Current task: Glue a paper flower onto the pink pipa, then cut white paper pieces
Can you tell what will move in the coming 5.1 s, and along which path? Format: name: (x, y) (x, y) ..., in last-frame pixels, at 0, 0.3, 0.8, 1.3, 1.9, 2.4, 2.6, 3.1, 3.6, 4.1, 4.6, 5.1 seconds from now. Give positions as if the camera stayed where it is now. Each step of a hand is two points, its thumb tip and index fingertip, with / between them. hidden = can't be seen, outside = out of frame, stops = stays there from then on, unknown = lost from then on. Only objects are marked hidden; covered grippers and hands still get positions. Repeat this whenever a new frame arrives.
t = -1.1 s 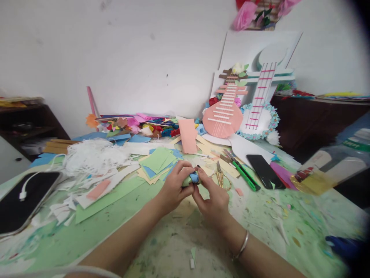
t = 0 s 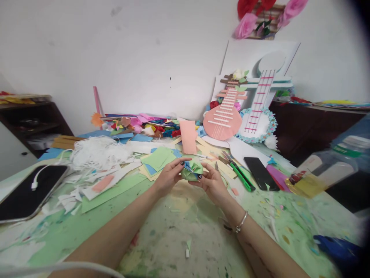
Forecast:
blue and green paper flower: (192, 171) (191, 172) (191, 172) (190, 175) (191, 169) (184, 175) (184, 173) (189, 175) (194, 172) stops
left hand: (186, 163)/(192, 159) (186, 162)/(191, 161) (189, 167)/(193, 161) (192, 171)/(193, 167) (178, 158)/(190, 166) (181, 162)/(189, 165) (181, 161)/(185, 163) (184, 160)/(188, 165) (191, 174)/(188, 168) (187, 172)/(185, 168) (186, 174)/(189, 167) (185, 176)/(187, 177)
right hand: (197, 177)/(198, 166) (196, 178)/(198, 168) (195, 177)/(195, 167) (192, 180)/(194, 173) (195, 178)/(196, 170) (198, 175)/(196, 161) (192, 180)/(190, 164) (191, 179)/(189, 165) (194, 174)/(195, 165) (195, 175)/(197, 163) (196, 173)/(194, 167) (194, 176)/(192, 172)

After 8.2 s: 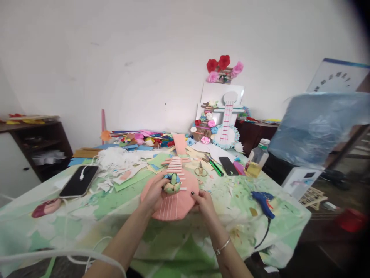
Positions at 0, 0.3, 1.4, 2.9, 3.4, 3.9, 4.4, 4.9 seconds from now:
blue and green paper flower: (172, 183) (179, 186) (185, 197) (185, 203) (182, 204) (180, 200) (181, 199) (179, 196)
left hand: (172, 180)/(173, 176) (181, 183)/(181, 179) (186, 195)/(191, 188) (185, 200)/(190, 195) (182, 201)/(185, 197) (179, 197)/(183, 195) (181, 196)/(186, 188) (185, 207)/(186, 185)
right hand: (191, 194)/(190, 196) (194, 195)/(193, 198) (192, 199)/(190, 184) (188, 207)/(190, 187) (186, 206)/(188, 186) (185, 202)/(186, 180) (187, 196)/(182, 187) (189, 191)/(184, 184)

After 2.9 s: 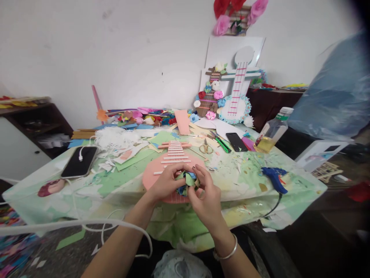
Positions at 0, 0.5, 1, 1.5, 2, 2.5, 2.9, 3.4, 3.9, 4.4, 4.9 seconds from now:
blue and green paper flower: (189, 182) (186, 183) (183, 179) (184, 178) (182, 176) (173, 162) (170, 165) (174, 169) (174, 170) (178, 170) (174, 168)
thin wooden stick: hidden hidden hidden hidden hidden hidden (208, 142) (171, 163) (172, 164) (163, 158) (185, 155)
left hand: (188, 180)/(194, 175) (186, 180)/(189, 177) (182, 176)/(186, 174) (185, 175)/(190, 167) (189, 187)/(189, 163) (181, 168)/(176, 154) (176, 172)/(171, 153) (178, 175)/(177, 156) (178, 176)/(177, 157) (180, 176)/(180, 161) (176, 179)/(179, 154)
right hand: (192, 186)/(195, 165) (191, 185)/(192, 165) (189, 181)/(190, 158) (191, 175)/(185, 166) (193, 170)/(187, 163) (192, 147)/(194, 143) (208, 140)/(205, 140) (190, 170)/(181, 160) (192, 177)/(181, 163) (196, 173)/(183, 158) (192, 174)/(186, 159)

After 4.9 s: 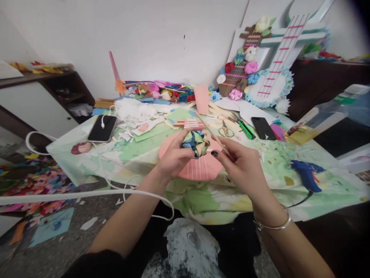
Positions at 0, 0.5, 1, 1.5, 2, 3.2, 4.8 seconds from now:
blue and green paper flower: (196, 144) (198, 150) (197, 153) (197, 154) (198, 154) (184, 137) (188, 124)
thin wooden stick: (210, 132) (205, 129) (203, 129) (203, 132) (206, 131) (227, 124) (254, 152)
left hand: (198, 156)/(203, 130) (198, 165)/(207, 139) (197, 167)/(203, 143) (201, 149)/(203, 142) (204, 147)/(206, 142) (180, 126)/(187, 124) (184, 122)/(189, 120)
right hand: (216, 153)/(210, 136) (205, 148)/(202, 145) (204, 150)/(203, 150) (205, 153)/(205, 156) (207, 153)/(214, 162) (216, 141)/(212, 139) unknown

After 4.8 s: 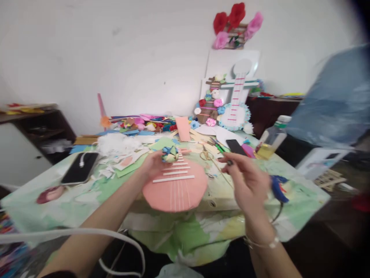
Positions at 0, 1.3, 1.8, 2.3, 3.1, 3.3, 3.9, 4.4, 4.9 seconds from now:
blue and green paper flower: (169, 154) (194, 140) (198, 138) (169, 130) (160, 137) (161, 137) (164, 147) (174, 158) (180, 161)
pink paper pipa: (175, 177) (177, 154) (178, 154) (179, 156) (179, 155) (179, 155) (180, 169) (192, 176) (199, 176)
left hand: (166, 153)/(170, 151) (191, 138)/(192, 130) (193, 134)/(192, 128) (163, 125)/(158, 122) (155, 136)/(154, 137) (155, 135)/(155, 137) (165, 145)/(167, 147) (171, 157)/(176, 151) (180, 166)/(183, 156)

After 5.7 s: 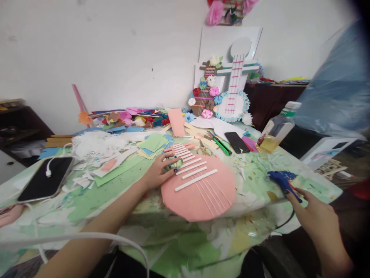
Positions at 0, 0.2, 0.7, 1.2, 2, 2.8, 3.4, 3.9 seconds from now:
blue and green paper flower: (175, 164) (174, 163) (174, 161) (174, 162) (172, 160) (174, 162) (178, 157) (177, 156)
blue hot glue gun: (284, 183) (283, 182) (299, 176) (279, 170) (243, 158) (242, 159) (234, 157) (243, 147)
left hand: (175, 169)/(180, 160) (174, 168)/(179, 158) (174, 163)/(176, 156) (171, 167)/(176, 157) (169, 165)/(173, 156) (175, 167)/(174, 157) (183, 160)/(181, 153) (177, 163)/(182, 152)
right hand: (288, 194)/(293, 191) (279, 185)/(293, 184) (288, 182)/(297, 184) unknown

